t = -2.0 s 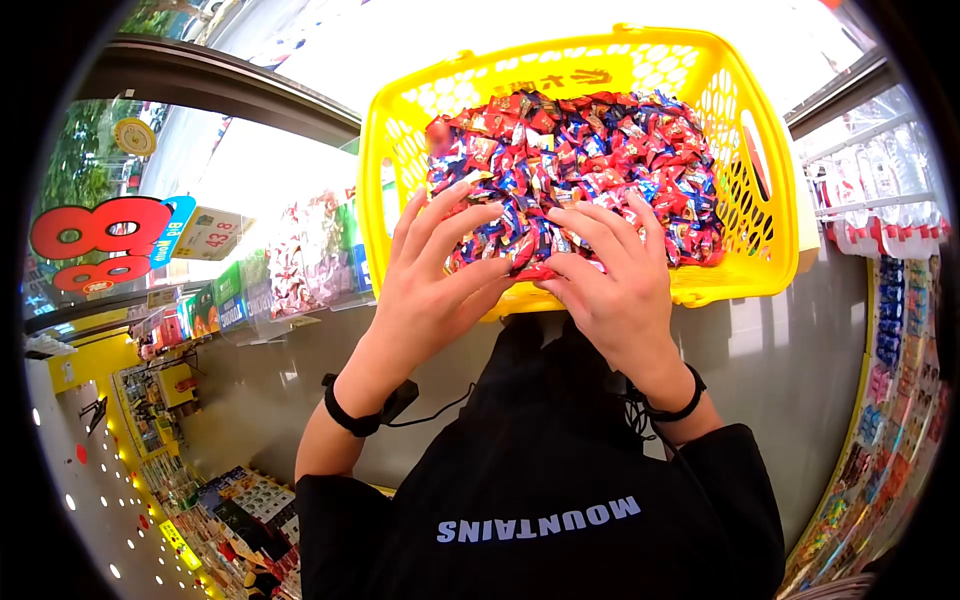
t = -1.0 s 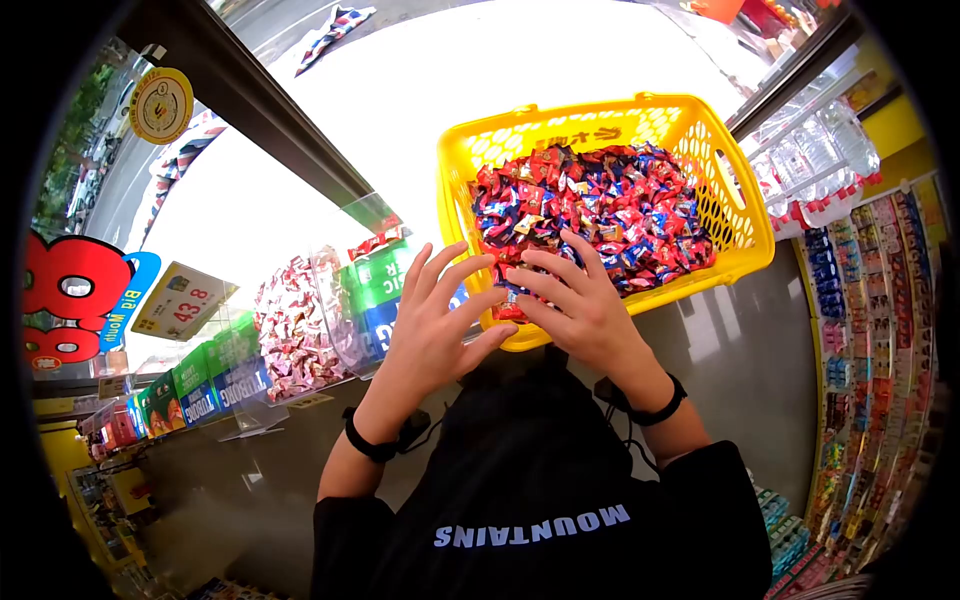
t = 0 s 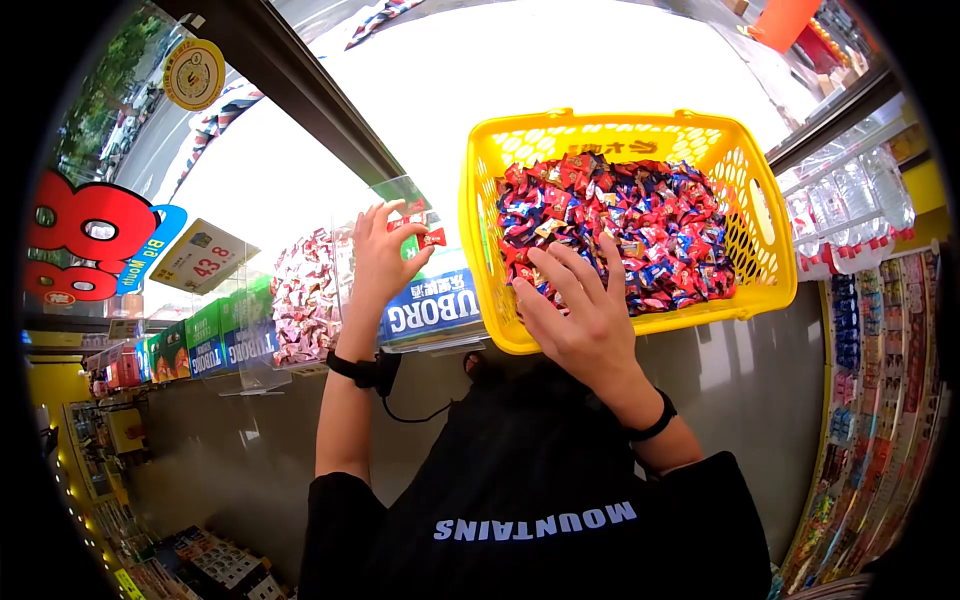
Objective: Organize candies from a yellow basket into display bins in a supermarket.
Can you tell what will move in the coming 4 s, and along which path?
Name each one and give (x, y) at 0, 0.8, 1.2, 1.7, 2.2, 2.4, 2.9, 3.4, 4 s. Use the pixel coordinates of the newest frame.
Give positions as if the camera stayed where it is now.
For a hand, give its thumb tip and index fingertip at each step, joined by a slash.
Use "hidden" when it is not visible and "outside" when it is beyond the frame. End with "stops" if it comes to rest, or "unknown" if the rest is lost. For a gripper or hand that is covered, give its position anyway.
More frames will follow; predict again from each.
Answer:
red wrapped candy: (430, 238) (446, 238) (441, 229) (439, 226) (437, 227) (441, 225) stops
left hand: (426, 250)/(420, 234) (466, 287)/(451, 240) (458, 265)/(446, 227) (452, 253)/(445, 223) (446, 267)/(442, 227) (450, 264)/(447, 225) (451, 255)/(447, 217) (443, 265)/(446, 220) (458, 251)/(439, 212)

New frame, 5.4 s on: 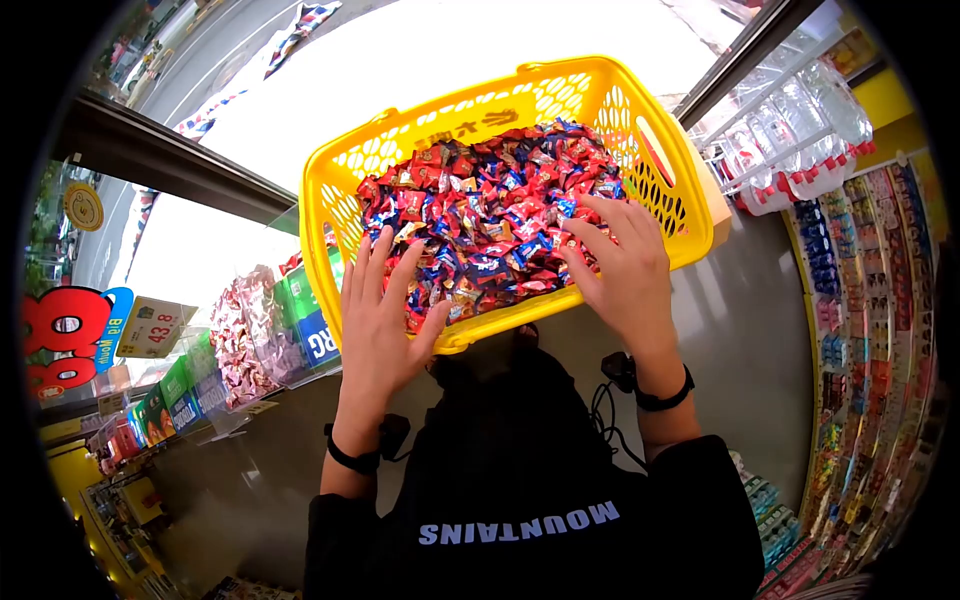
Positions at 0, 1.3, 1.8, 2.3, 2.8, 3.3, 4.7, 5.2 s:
red wrapped candy: hidden (487, 201) (431, 314) (398, 320) (300, 267) (352, 247) (344, 235) (343, 230)
left hand: (440, 302)/(417, 244) (436, 311)/(420, 268) (441, 323)/(423, 300) (396, 334)/(383, 320) (293, 277)/(288, 278) (343, 246)/(330, 240) (365, 276)/(350, 242) (364, 270)/(349, 235)
right hand: (571, 251)/(574, 223) (491, 221)/(510, 210) (447, 318)/(441, 305) (414, 326)/(409, 311) (409, 315)/(403, 297) (417, 309)/(409, 291) stops

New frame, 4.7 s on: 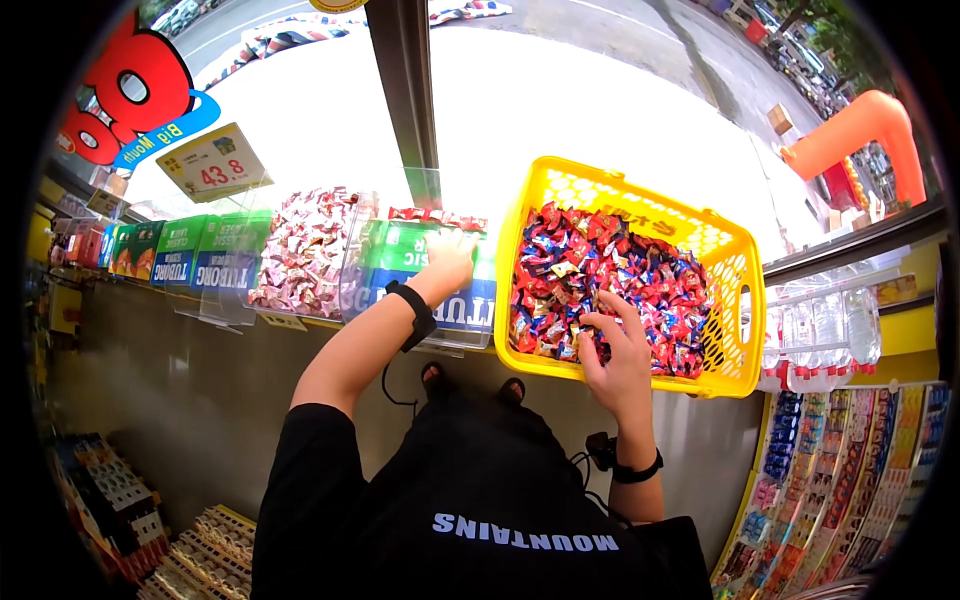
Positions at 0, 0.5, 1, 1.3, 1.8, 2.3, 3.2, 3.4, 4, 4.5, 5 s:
red wrapped candy: hidden hidden hidden hidden hidden hidden (617, 319) (589, 329) (556, 323) (540, 350) (433, 254)
left hand: (470, 272)/(472, 234) (472, 266)/(475, 228) (478, 254)/(488, 219) (507, 276)/(533, 249) (575, 338)/(586, 308) (573, 339)/(580, 310) (579, 338)/(580, 303) (573, 337)/(575, 316) (537, 332)/(535, 314) (534, 364)/(546, 332) (425, 256)/(428, 246)
right hand: (583, 337)/(588, 321) (584, 337)/(588, 321) (584, 338)/(590, 324) (585, 339)/(591, 327) (587, 339)/(595, 325) (676, 330)/(683, 315) (621, 333)/(624, 320) (588, 344)/(585, 320) (570, 333)/(571, 327) (562, 353)/(554, 344) (566, 337)/(561, 321)

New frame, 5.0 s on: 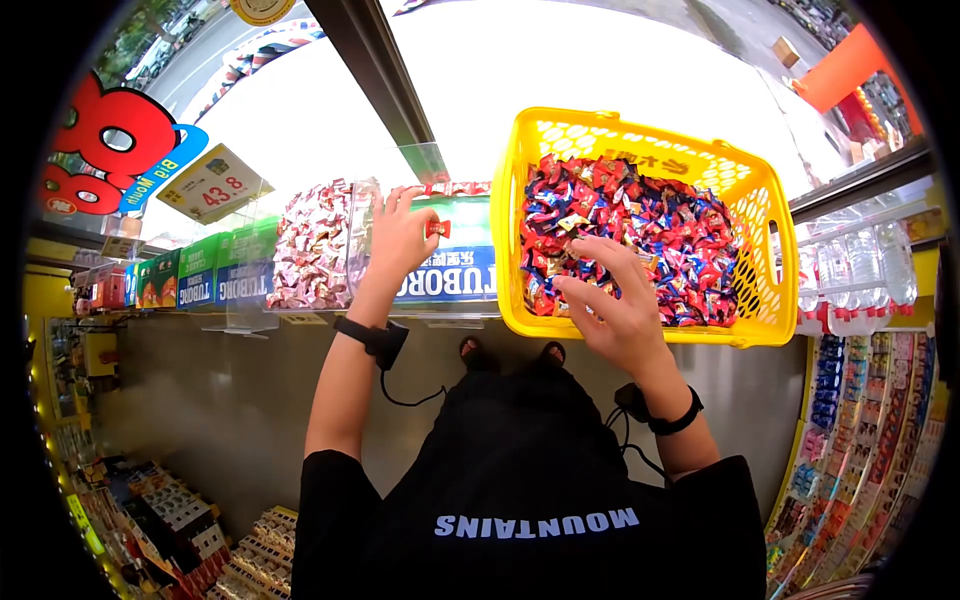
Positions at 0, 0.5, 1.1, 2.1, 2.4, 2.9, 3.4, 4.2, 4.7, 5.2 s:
red wrapped candy: (438, 228) (404, 206) stops
red wrapped candy: hidden hidden hidden hidden hidden hidden hidden hidden (557, 168) (649, 300)
left hand: (429, 231)/(430, 220) (412, 232)/(421, 205) (416, 250)/(416, 210) (486, 227)/(462, 167) (569, 270)/(570, 208) (545, 262)/(557, 213) (560, 232)/(561, 208) (545, 224)/(541, 215) (552, 232)/(546, 224) (633, 299)/(637, 297)
right hand: (573, 295)/(562, 278) (576, 297)/(569, 281) (574, 294)/(572, 278) (577, 291)/(578, 275) (598, 293)/(602, 276) (671, 280)/(676, 265) (674, 283)/(684, 272) (675, 283)/(685, 274) (674, 286)/(684, 278) (647, 312)/(663, 286)

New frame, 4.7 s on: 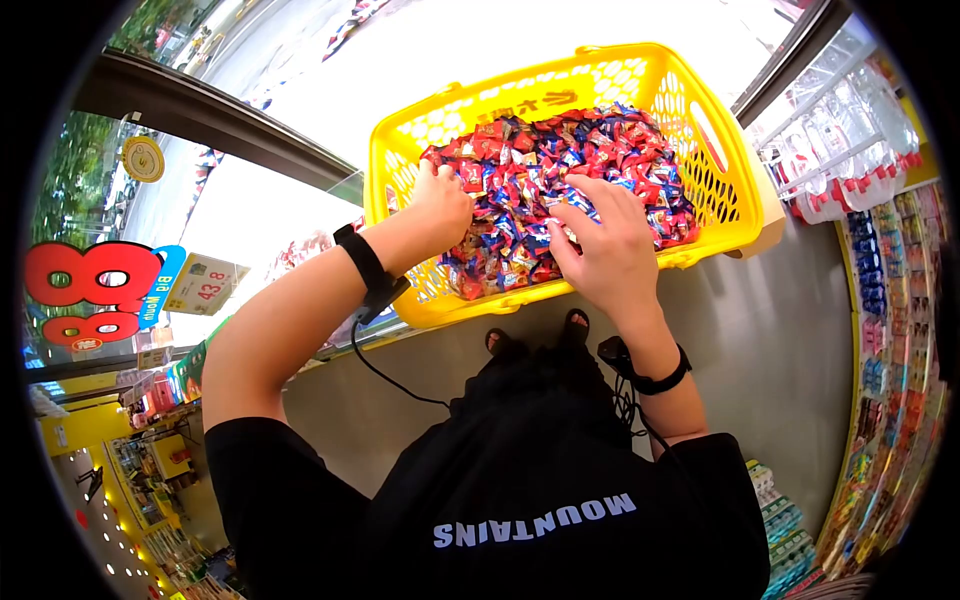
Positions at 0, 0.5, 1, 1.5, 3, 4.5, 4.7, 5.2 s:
red wrapped candy: (434, 159) (515, 255) (465, 295) (365, 297) hidden (355, 271) (353, 254) (351, 252)
left hand: (452, 219)/(448, 213) (490, 262)/(492, 258) (469, 313)/(455, 282) (368, 305)/(360, 299) (333, 286)/(317, 258) (328, 286)/(308, 254) stops
right hand: (556, 226)/(563, 213) (525, 267)/(531, 233) (486, 292)/(475, 276) (384, 304)/(368, 284) (387, 272)/(385, 259) (369, 292)/(368, 281) (367, 279)/(365, 264) (352, 288)/(347, 268)

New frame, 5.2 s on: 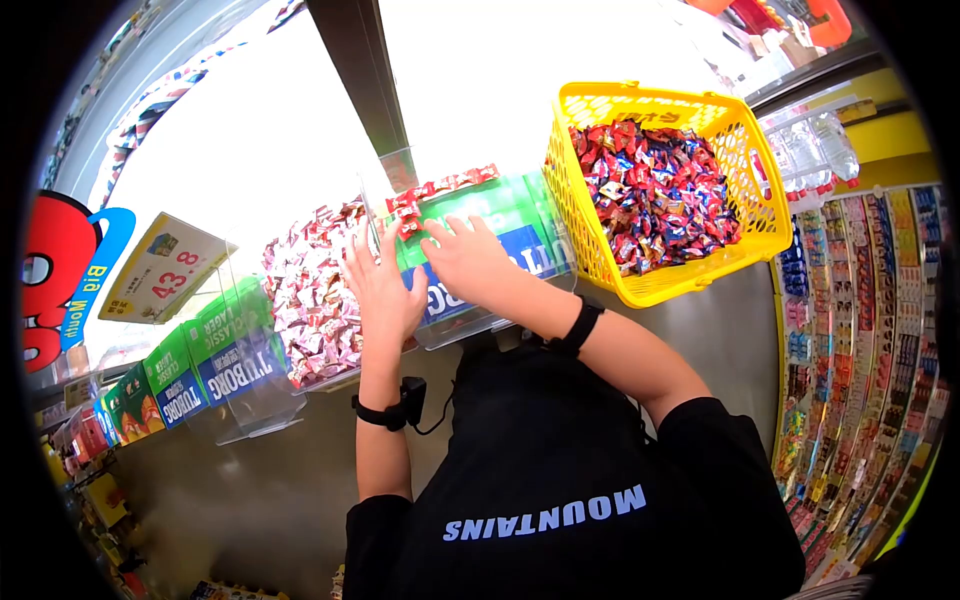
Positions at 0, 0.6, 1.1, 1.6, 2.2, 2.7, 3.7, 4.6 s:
red wrapped candy: hidden hidden hidden hidden hidden (649, 189) (675, 252) (461, 217)
left hand: (417, 269)/(396, 221) (534, 251)/(531, 200) (660, 253)/(671, 207) (646, 239)/(650, 178) (646, 241)/(651, 183) (645, 235)/(643, 181) (656, 264)/(674, 243) (455, 216)/(445, 215)
right hand: (442, 270)/(432, 245) (651, 275)/(653, 246) (698, 260)/(706, 241) (760, 230)/(763, 214) (607, 182)/(607, 158) (661, 202)/(652, 187) (682, 257)/(687, 246) (679, 252)/(685, 245)

